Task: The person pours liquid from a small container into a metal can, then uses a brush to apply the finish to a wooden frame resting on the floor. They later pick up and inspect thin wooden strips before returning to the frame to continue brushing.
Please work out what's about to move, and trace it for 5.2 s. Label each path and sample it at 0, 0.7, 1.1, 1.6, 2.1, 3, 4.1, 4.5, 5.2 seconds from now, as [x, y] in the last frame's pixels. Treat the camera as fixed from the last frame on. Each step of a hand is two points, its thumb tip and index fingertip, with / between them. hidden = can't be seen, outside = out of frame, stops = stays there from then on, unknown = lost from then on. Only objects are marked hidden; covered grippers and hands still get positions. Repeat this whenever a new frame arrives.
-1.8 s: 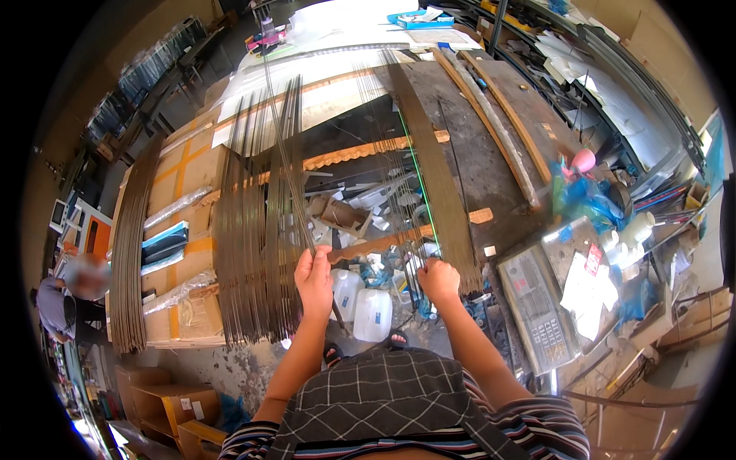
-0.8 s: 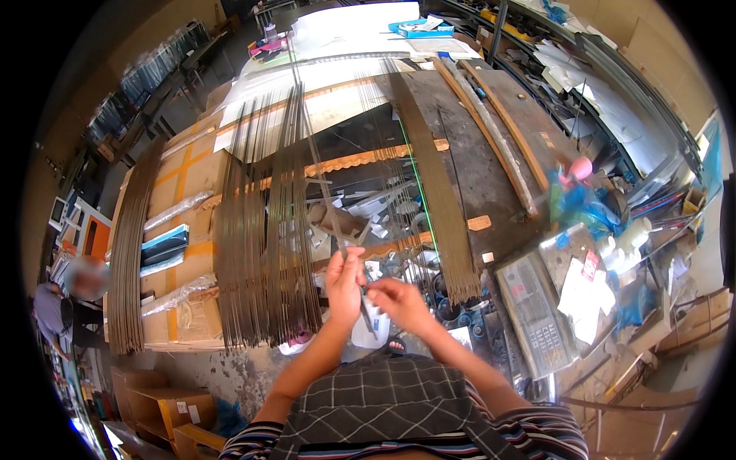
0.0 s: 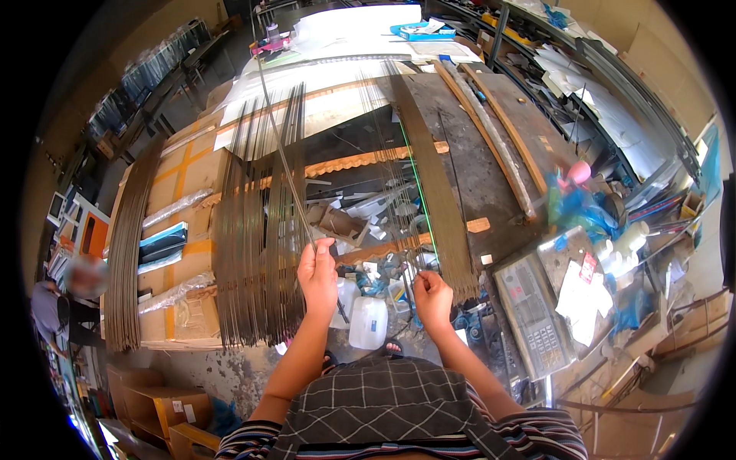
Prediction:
right hand: [419, 279]/[421, 276] [417, 280]/[419, 279] [415, 281]/[417, 282] [415, 283]/[416, 284] [412, 285]/[418, 288] [411, 286]/[419, 290] [403, 290]/[407, 287] [408, 290]/[412, 289] [403, 292]/[410, 295]

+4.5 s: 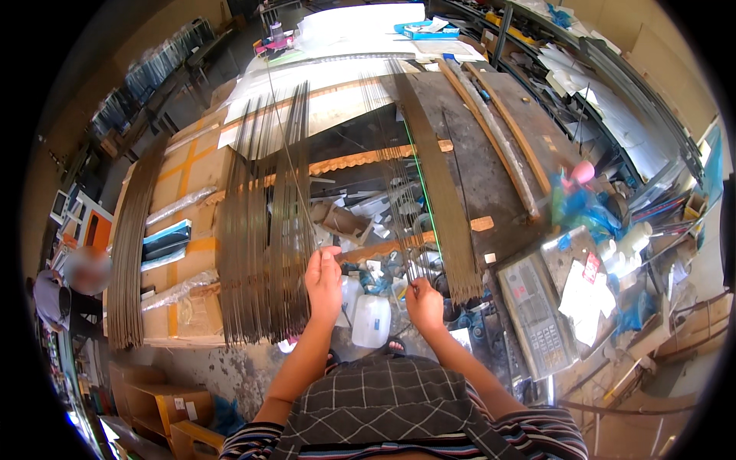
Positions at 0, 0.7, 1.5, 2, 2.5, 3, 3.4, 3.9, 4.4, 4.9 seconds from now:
bunch of thin dark strips: [299, 191] [304, 195] [350, 190] hidden hidden hidden hidden hidden hidden hidden
thin bright green strip: [424, 192] [424, 192] [424, 192] [424, 192] [424, 192] [424, 192] [424, 192] [424, 192] [424, 188] [404, 189]
left hand: [327, 253]/[339, 254] [331, 255]/[343, 257] [376, 254]/[386, 244] [367, 270]/[373, 263] [366, 273]/[373, 267] [365, 278]/[372, 273] [363, 281]/[369, 276] [338, 305]/[345, 301] [341, 312]/[346, 307] [342, 316]/[347, 312]
right hand: [411, 288]/[415, 287] [406, 290]/[413, 293] [384, 295]/[384, 281] [406, 288]/[407, 276] [403, 288]/[407, 282] [398, 291]/[405, 293] [398, 292]/[406, 294] [429, 268]/[433, 273] [444, 256]/[446, 257] [421, 259]/[428, 260]

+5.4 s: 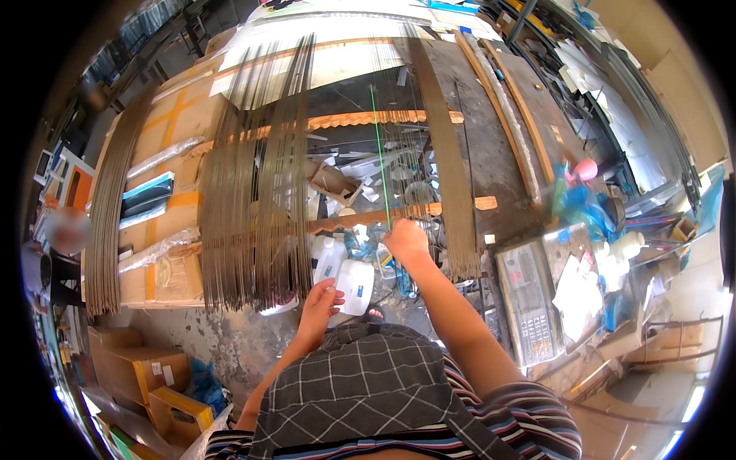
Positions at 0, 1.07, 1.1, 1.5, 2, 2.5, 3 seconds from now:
left hand: [331, 289]/[334, 283] [336, 287]/[338, 282] [336, 288]/[338, 281] [334, 287]/[337, 280] [341, 288]/[341, 282] [303, 283]/[304, 276] [267, 281]/[273, 276]
right hand: [387, 235]/[397, 235] [430, 217]/[438, 221] [430, 217]/[437, 221] [443, 208]/[449, 213] [457, 216]/[461, 219] [382, 254]/[384, 256] [293, 259]/[295, 262]

